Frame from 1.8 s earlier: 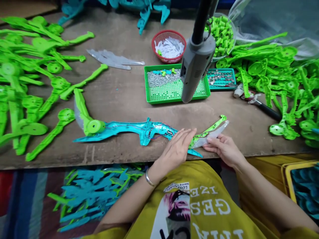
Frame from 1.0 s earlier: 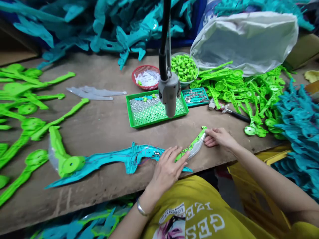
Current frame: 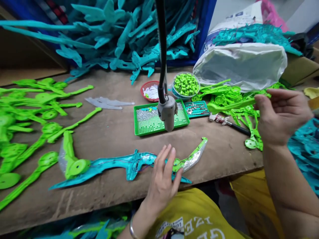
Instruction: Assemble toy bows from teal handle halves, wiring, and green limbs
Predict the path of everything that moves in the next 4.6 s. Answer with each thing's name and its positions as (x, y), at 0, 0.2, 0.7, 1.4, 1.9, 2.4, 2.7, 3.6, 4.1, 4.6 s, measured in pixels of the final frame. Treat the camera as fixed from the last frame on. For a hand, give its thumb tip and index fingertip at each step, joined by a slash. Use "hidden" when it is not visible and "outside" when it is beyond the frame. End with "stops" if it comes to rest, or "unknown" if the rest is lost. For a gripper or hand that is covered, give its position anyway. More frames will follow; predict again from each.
teal bow handle half with green limbs: (134, 163) (134, 163) (134, 164) (133, 164) (133, 165) (133, 165) (134, 164) (130, 163) (131, 163) (122, 162)
green limb cover half: (234, 105) (204, 144) (192, 156) (195, 152) (194, 154) (195, 152) (195, 152) (193, 155) (193, 154) (189, 149)
clear plastic blade insert: (196, 159) (196, 159) (196, 159) (196, 158) (196, 159) (197, 158) (196, 159) (193, 163) (189, 166) (193, 152)
left hand: (182, 169)/(178, 152) (190, 168)/(189, 150) (186, 166)/(186, 154) (186, 169)/(190, 155) (188, 171)/(190, 156) (188, 170)/(190, 155) (188, 170)/(189, 156) (184, 174)/(180, 169) (184, 173)/(182, 166) (175, 164)/(176, 161)
right hand: (257, 95)/(263, 90) (223, 121)/(226, 121) (203, 139)/(204, 138) (201, 141)/(206, 140) (195, 147)/(196, 148) (204, 135)/(203, 139) (203, 135)/(204, 139) (194, 150)/(195, 147) (187, 157)/(191, 152) (174, 169)/(179, 161)

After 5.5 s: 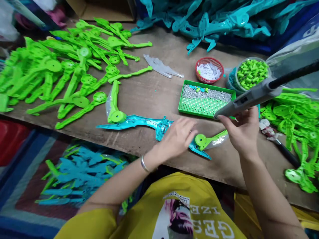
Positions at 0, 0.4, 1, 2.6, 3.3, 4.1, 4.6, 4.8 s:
grey hanging electric screwdriver: (249, 100) (275, 87) (248, 93) (266, 115) (243, 91) (275, 124) (264, 126) (261, 114)
left hand: (197, 132)/(199, 125) (208, 154)/(203, 133) (203, 147)/(201, 133) (204, 147)/(203, 134) stops
right hand: (218, 119)/(236, 106) (229, 98)/(234, 89) (220, 95)/(224, 93) (224, 117)/(228, 111) (214, 96)/(219, 95) (234, 126)/(238, 122) (222, 130)/(228, 127) (225, 126)/(226, 119)

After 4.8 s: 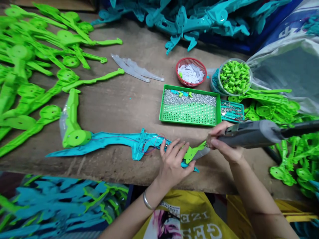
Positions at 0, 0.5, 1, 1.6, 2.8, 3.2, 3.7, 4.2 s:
teal bow handle half with green limbs: (140, 143) (140, 143) (140, 143) (140, 143) (143, 145) (143, 144) (141, 147) (149, 149)
green limb cover half: (199, 147) (201, 146) (202, 146) (203, 146) (207, 151) (207, 151) (205, 156) (211, 159)
clear plastic blade insert: (202, 153) (205, 151) (206, 150) (207, 150) (210, 157) (210, 156) (208, 160) (215, 165)
grey hanging electric screwdriver: (251, 135) (250, 108) (245, 104) (269, 105) (293, 140) (275, 133) (264, 124) (247, 113)
left hand: (193, 158)/(191, 145) (194, 159)/(191, 145) (193, 158)/(191, 145) (193, 158)/(191, 145) (192, 163)/(192, 150) (193, 164)/(192, 151) (195, 173)/(192, 154) (140, 166)/(145, 156)
right hand: (212, 141)/(213, 134) (215, 110)/(219, 105) (211, 108)/(215, 103) (222, 109)/(226, 103) (249, 131)/(252, 126) (234, 129)/(239, 129) (226, 121)/(232, 116) (201, 156)/(216, 145)

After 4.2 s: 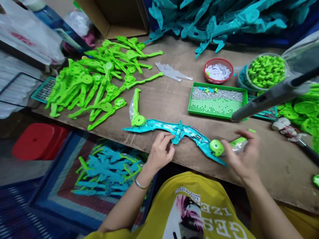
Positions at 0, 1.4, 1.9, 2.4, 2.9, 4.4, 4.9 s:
teal bow handle half with green limbs: (178, 131) (216, 148) (215, 150) (216, 151) (215, 147) (215, 151) (213, 152)
green limb cover half: (233, 143) (278, 153) (278, 153) (277, 152) (278, 152) (277, 149) (277, 149)
clear plastic blade insert: (238, 148) (286, 157) (285, 157) (283, 157) (283, 156) (281, 154) (282, 153)
left hand: (171, 144)/(175, 136) (213, 139)/(228, 137) (221, 145)/(226, 145) (216, 150)/(220, 148) (214, 150)/(214, 150) (217, 146)/(218, 147) (219, 146)/(223, 141)
right hand: (223, 140)/(239, 130) (231, 157)/(229, 155) (231, 160)/(230, 159) (231, 162)/(230, 160) (228, 151)/(229, 147) (222, 140)/(220, 141) (220, 142)/(226, 139)

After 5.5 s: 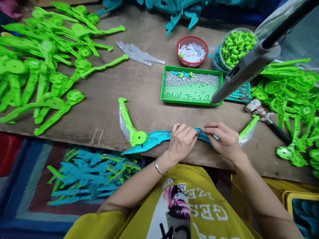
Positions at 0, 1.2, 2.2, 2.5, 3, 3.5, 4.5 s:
teal bow handle half with green limbs: (195, 133) (192, 131) (188, 136) (188, 136) (190, 134) stops
left hand: (197, 133)/(195, 136) (196, 138)/(198, 138) (192, 152)/(196, 135) (192, 152)/(197, 135) (195, 150)/(197, 136) (193, 149)/(199, 134) (194, 148)/(200, 134)
right hand: (208, 132)/(201, 132) (203, 131)/(196, 129) (197, 131)/(193, 131) (197, 130)/(195, 131) (200, 131)/(198, 132) (197, 126)/(194, 127) (215, 135)/(213, 134)

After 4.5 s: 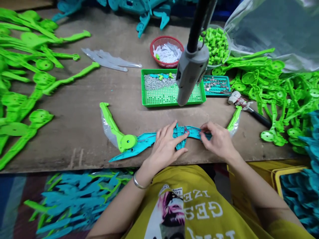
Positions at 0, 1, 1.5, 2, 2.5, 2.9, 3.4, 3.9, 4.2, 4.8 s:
green limb cover half: (232, 122) (233, 121) (231, 121) (230, 125) (230, 124) (230, 125) (233, 120) (232, 122) (232, 122) (224, 137)
right hand: (203, 133)/(201, 131) (210, 135)/(204, 133) (208, 137)/(206, 134) (196, 137)/(186, 133) (194, 138)/(185, 133) (194, 139)/(185, 134) (216, 134)/(210, 129) (210, 134)/(207, 133) (208, 135)/(205, 134) (210, 109)/(207, 111)

